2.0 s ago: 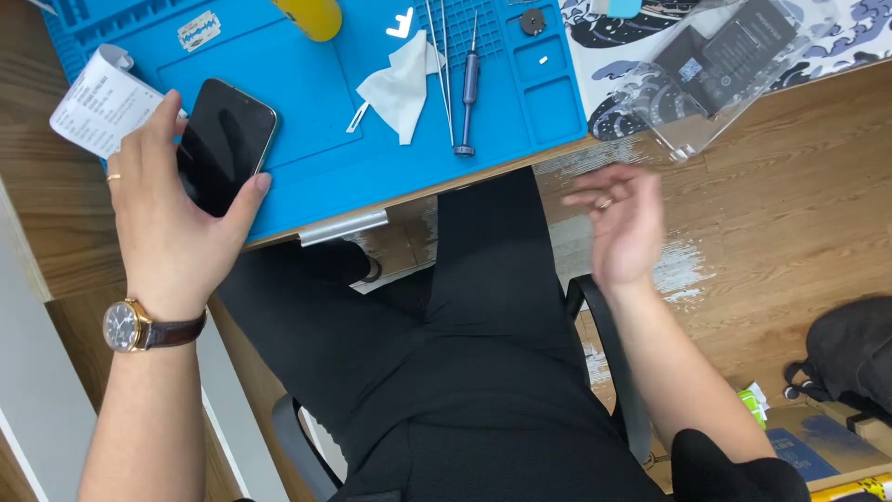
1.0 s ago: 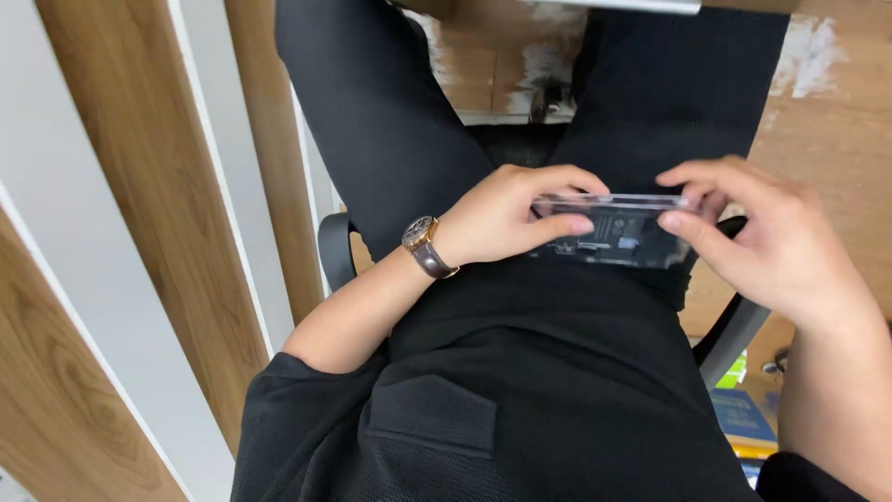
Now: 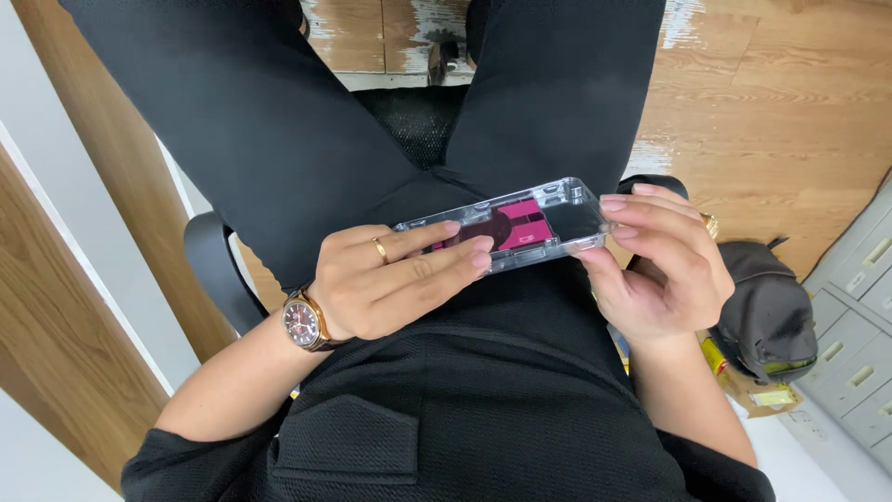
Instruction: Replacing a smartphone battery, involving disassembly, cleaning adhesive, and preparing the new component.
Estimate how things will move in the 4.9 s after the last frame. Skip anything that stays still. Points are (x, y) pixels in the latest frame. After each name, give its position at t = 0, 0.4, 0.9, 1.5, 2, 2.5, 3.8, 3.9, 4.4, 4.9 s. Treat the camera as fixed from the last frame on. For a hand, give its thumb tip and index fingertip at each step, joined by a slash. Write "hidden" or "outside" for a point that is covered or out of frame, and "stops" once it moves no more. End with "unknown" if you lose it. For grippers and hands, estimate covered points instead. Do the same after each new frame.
L-shaped phone battery: (499, 230) (485, 233) (448, 226) (421, 211) (405, 212) (533, 76) (269, 282) (268, 279) outside outside
clear plastic battery case: (505, 227) (491, 230) (451, 217) (426, 223) (394, 241) (293, 332) hidden hidden hidden hidden
left hand: (464, 259)/(484, 263) (441, 252)/(441, 240) (424, 210)/(435, 187) (380, 241)/(388, 233) (355, 242)/(336, 189) (258, 330)/(260, 316) (120, 364)/(54, 309) (71, 373)/outside unknown
right hand: (585, 249)/(625, 236) (528, 234)/(569, 218) (494, 233)/(531, 229) (467, 220)/(457, 191) (438, 246)/(443, 229) (562, 93)/(557, 122) (275, 354)/(296, 310) (281, 373)/(302, 326) (582, 136)/(585, 92) (589, 8)/outside

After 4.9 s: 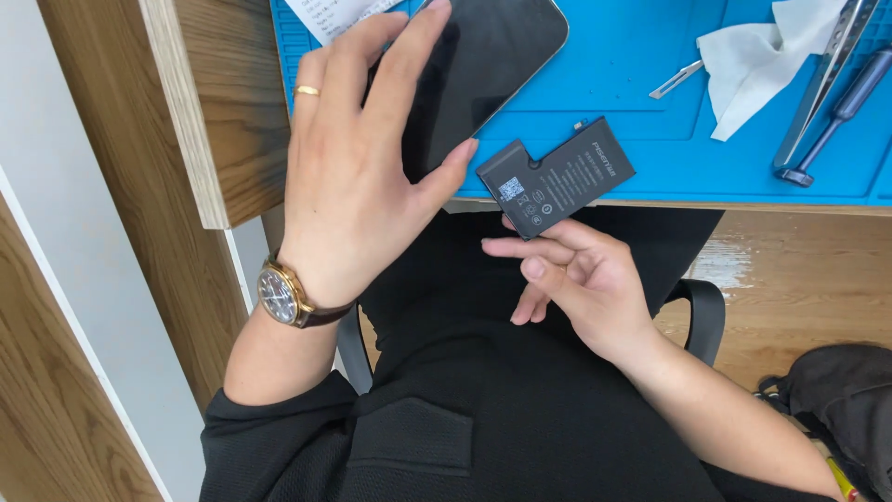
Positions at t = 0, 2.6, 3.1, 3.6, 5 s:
black smartphone: (474, 70) (447, 124) (425, 125) (476, 107) (392, 28)
left hand: (467, 138)/(438, 15) (439, 179)/(371, 87) (388, 202)/(300, 109) (450, 176)/(308, 78) (385, 171)/outside

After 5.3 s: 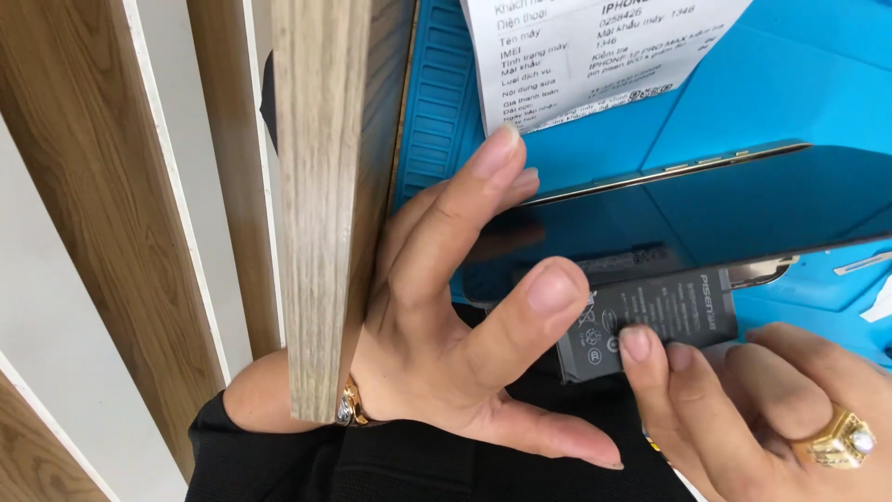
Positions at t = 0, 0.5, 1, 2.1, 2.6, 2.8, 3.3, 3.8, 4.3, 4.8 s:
black smartphone: (655, 230) (656, 227) (656, 229) (679, 270) (682, 291) (685, 308) (559, 347) (559, 347) hidden hidden
L-shaped phone battery: (648, 323) (649, 300) (658, 295) (831, 405) (785, 472) outside (593, 478) (552, 451) (540, 462) (501, 484)
pink adhesive backing film: hidden hidden hidden (832, 405) (781, 467) (735, 501) (590, 471) (551, 444) (544, 454) (502, 489)
left hand: (617, 466)/(569, 287) (611, 337)/(564, 283) (564, 308)/(499, 139) (585, 387)/(599, 295) (581, 384)/(658, 377) (597, 407)/(677, 401) outside/(643, 475) outside/(564, 448) outside/(552, 425) outside/(517, 451)
right hand: (665, 374)/(630, 341) (649, 335)/(614, 307) (629, 335)/(608, 310) outside/(882, 407) (861, 498)/(852, 466) outside/(794, 491) (621, 446)/(612, 426) (578, 420)/(594, 404) (570, 457)/(578, 438) (503, 481)/(501, 489)

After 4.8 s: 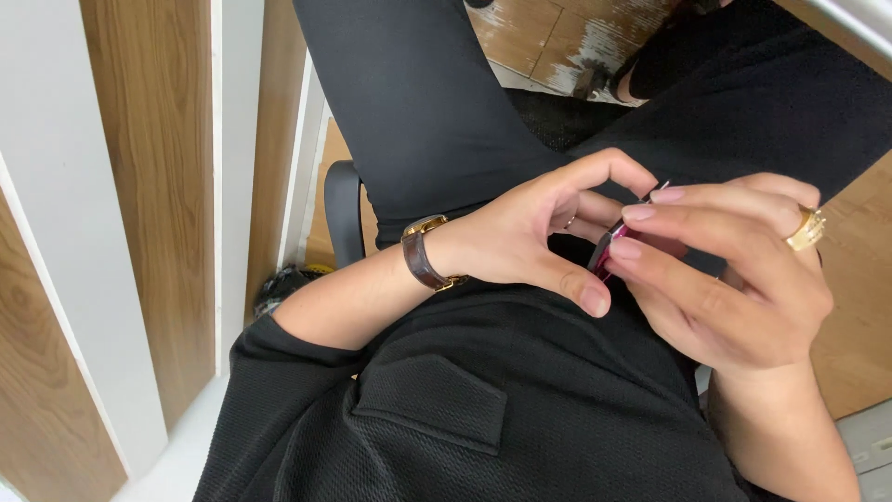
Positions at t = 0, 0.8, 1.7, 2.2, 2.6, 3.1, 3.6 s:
L-shaped phone battery: (623, 234) (359, 299) (267, 283) (254, 241) (200, 253) (182, 294) (274, 296)
pink adhesive backing film: (613, 255) (369, 296) (310, 273) (328, 227) (388, 215) (385, 220) hidden
left hand: (606, 308)/(649, 207) (347, 370)/(383, 248) (261, 358)/(289, 237) (258, 315)/(265, 196) (203, 328)/(198, 207) (174, 374)/(188, 253) (254, 347)/(295, 250)
right hand: (621, 241)/(613, 253) (381, 285)/(374, 313) (352, 253)/(350, 270) (398, 225)/(395, 247) (431, 207)/(425, 237) (411, 191)/(420, 208) (342, 202)/(344, 198)

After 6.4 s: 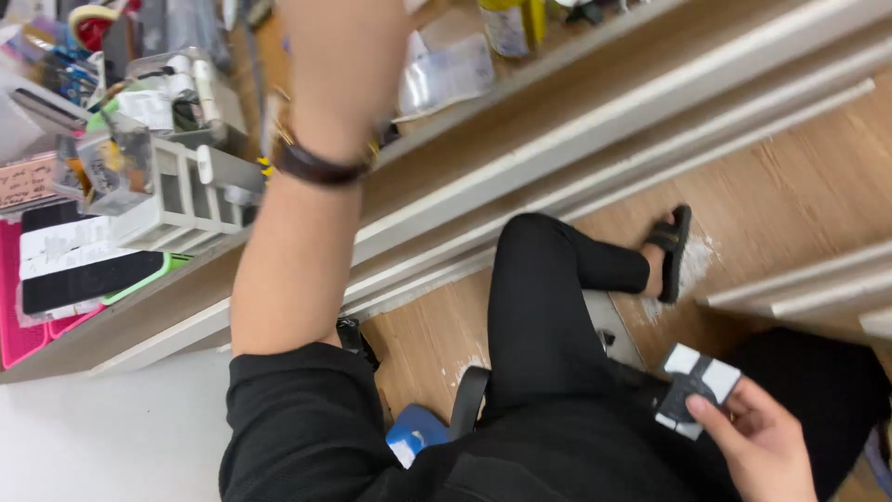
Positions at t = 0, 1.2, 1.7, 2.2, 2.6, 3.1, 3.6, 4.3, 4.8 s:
L-shaped phone battery: (695, 390) outside outside outside outside outside outside outside outside
right hand: (697, 403)/(700, 373) outside outside outside outside outside outside outside outside

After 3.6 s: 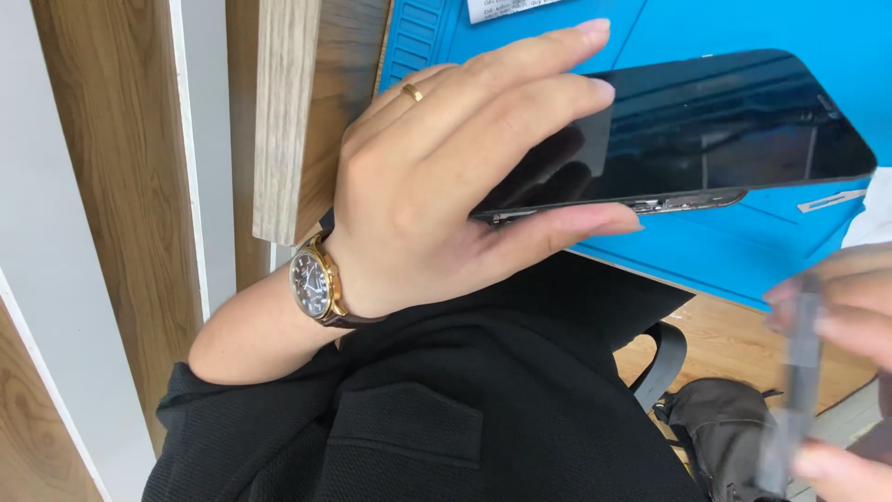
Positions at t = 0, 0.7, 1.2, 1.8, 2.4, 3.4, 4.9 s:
black smartphone: (655, 139) (618, 104) (616, 95) (636, 114) (638, 129) (604, 119) (642, 97)
L-shaped phone battery: (794, 388) (598, 198) (592, 165) (597, 155) (598, 165) (606, 171) (616, 172)
left hand: (641, 216)/(603, 96) (534, 106)/(573, 68) (543, 136)/(557, 91) (571, 156)/(553, 108) (546, 177)/(538, 132) (528, 154)/(555, 89) (533, 118)/(558, 66)
right hand: (779, 402)/(771, 293) (621, 248)/(610, 178) (616, 220)/(608, 156) (636, 225)/(620, 176) (637, 229)/(621, 172) (624, 220)/(615, 172) (666, 185)/(673, 134)

